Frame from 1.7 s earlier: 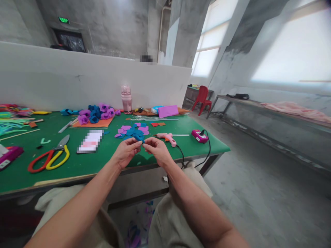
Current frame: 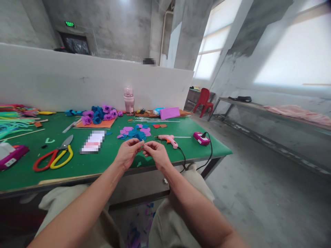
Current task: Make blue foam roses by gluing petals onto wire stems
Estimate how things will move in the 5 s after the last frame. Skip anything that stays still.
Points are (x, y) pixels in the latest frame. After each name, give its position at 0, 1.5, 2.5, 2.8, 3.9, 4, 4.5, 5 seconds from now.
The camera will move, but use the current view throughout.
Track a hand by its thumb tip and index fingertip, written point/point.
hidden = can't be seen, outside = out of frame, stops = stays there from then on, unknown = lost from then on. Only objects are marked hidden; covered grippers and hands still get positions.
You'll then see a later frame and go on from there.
blue foam rosebud on wire stem: (141, 140) (139, 139) (145, 149) (146, 152) (140, 143) (140, 144) (144, 149) (142, 150)
left hand: (145, 142)/(141, 144) (142, 146)/(144, 145) (146, 157)/(146, 161) (146, 158)/(146, 163) (144, 150)/(145, 153) (144, 151)/(145, 151) stops
right hand: (143, 146)/(144, 147) (140, 150)/(139, 152) (150, 150)/(147, 148) (150, 152)/(148, 154) (143, 152)/(143, 142) (140, 154)/(141, 143) (142, 151)/(140, 149) (148, 148)/(144, 146)

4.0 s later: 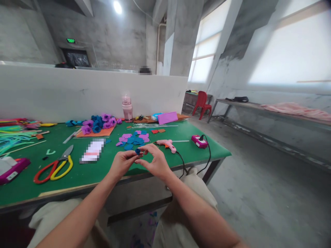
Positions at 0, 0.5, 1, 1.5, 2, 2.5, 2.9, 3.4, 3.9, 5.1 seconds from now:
blue foam rosebud on wire stem: (138, 151) (142, 156) (140, 156) (142, 157) (142, 157) (143, 158) (143, 157) (144, 157) (144, 156) (141, 150)
right hand: (138, 160)/(138, 150) (140, 158)/(138, 156) (144, 154)/(141, 153) (145, 157)/(142, 157) (146, 157)/(144, 157) (146, 156)/(145, 158) (147, 157)/(146, 159) (149, 155)/(149, 158) (149, 155)/(149, 158) (141, 154)/(142, 154)

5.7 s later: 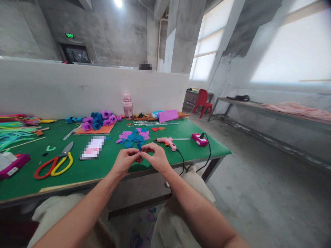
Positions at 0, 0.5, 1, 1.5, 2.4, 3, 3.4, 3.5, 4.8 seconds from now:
blue foam rosebud on wire stem: (140, 147) (139, 147) (138, 147) (146, 150) (146, 153) (142, 148) stops
left hand: (145, 153)/(144, 157) (144, 152)/(143, 154) (142, 152)/(142, 154) (146, 159)/(146, 162) (145, 160)/(145, 164) (145, 156)/(144, 158) stops
right hand: (140, 153)/(141, 150) (145, 145)/(141, 151) (144, 150)/(144, 151) (151, 147)/(150, 146) (150, 150)/(151, 151) (147, 149)/(146, 148) (144, 153)/(144, 152) (144, 153)/(145, 152) (140, 152)/(141, 152)

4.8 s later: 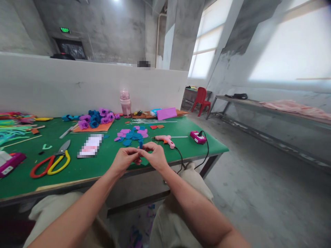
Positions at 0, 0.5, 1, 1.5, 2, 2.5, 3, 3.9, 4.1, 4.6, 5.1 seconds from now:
blue foam rosebud on wire stem: (141, 145) (142, 149) (138, 144) (120, 128) (121, 134) (126, 133) (119, 129) (130, 138) (132, 138) (132, 136) hidden
blue foam petal: hidden hidden hidden hidden (129, 143) (129, 143) (131, 136) stops
pink hot glue gun: (165, 140) (165, 140) (165, 140) (165, 140) (165, 140) (165, 140) (165, 140) (165, 140) (166, 139) (163, 135) (154, 143)
left hand: (143, 153)/(143, 155) (139, 152)/(142, 151) (140, 149)/(139, 150) (124, 138)/(123, 138) (124, 142)/(123, 144) (128, 140)/(128, 141) (130, 136)/(130, 137) (137, 149)/(134, 151) (138, 149)/(135, 152) (137, 143)/(135, 145) (131, 149)/(128, 150)
right hand: (138, 150)/(139, 150) (137, 152)/(137, 148) (138, 150)/(139, 145) (136, 158)/(135, 157) (138, 149)/(136, 152) (136, 148)/(133, 150) (131, 140)/(134, 142) (175, 138)/(176, 142) (168, 142)/(172, 145) (165, 133)/(163, 139) (154, 142)/(152, 146)

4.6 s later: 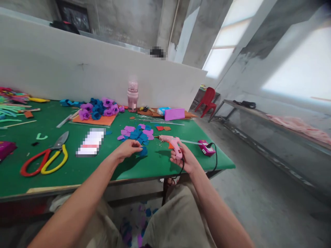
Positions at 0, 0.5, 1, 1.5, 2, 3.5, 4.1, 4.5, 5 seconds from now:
blue foam petal: (143, 152) (143, 152) (143, 152) (124, 163) stops
pink hot glue gun: (172, 143) (164, 152) (159, 157) (149, 159) (147, 159) (146, 158) (148, 158) stops
left hand: (144, 149)/(141, 149) (137, 155)/(133, 155) (132, 158)/(131, 158) stops
right hand: (176, 142)/(172, 149) (165, 154)/(160, 156) (158, 161)/(156, 160) (149, 166)/(148, 169) (147, 166)/(147, 168) (146, 165)/(145, 165) (148, 165)/(148, 166) stops

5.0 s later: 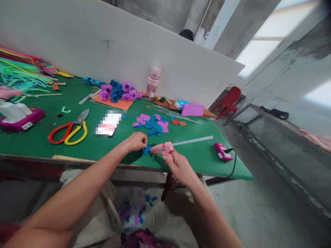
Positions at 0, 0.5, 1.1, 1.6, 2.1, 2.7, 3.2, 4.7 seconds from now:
pink hot glue gun: (164, 149) (165, 149) (166, 149) (166, 149) (167, 149) (163, 149) (163, 149) (177, 145)
left hand: (144, 146)/(145, 147) (144, 146)/(145, 147) (144, 146)/(145, 147) (145, 146)/(145, 147) (144, 146)/(145, 147) (144, 146)/(145, 147) (144, 146)/(145, 147) (153, 141)/(149, 140)
right hand: (165, 156)/(164, 157) (167, 156)/(165, 157) (167, 156)/(166, 157) (167, 156)/(166, 157) (168, 156)/(167, 157) (164, 156)/(163, 158) (165, 155)/(164, 156) (180, 148)/(175, 154)

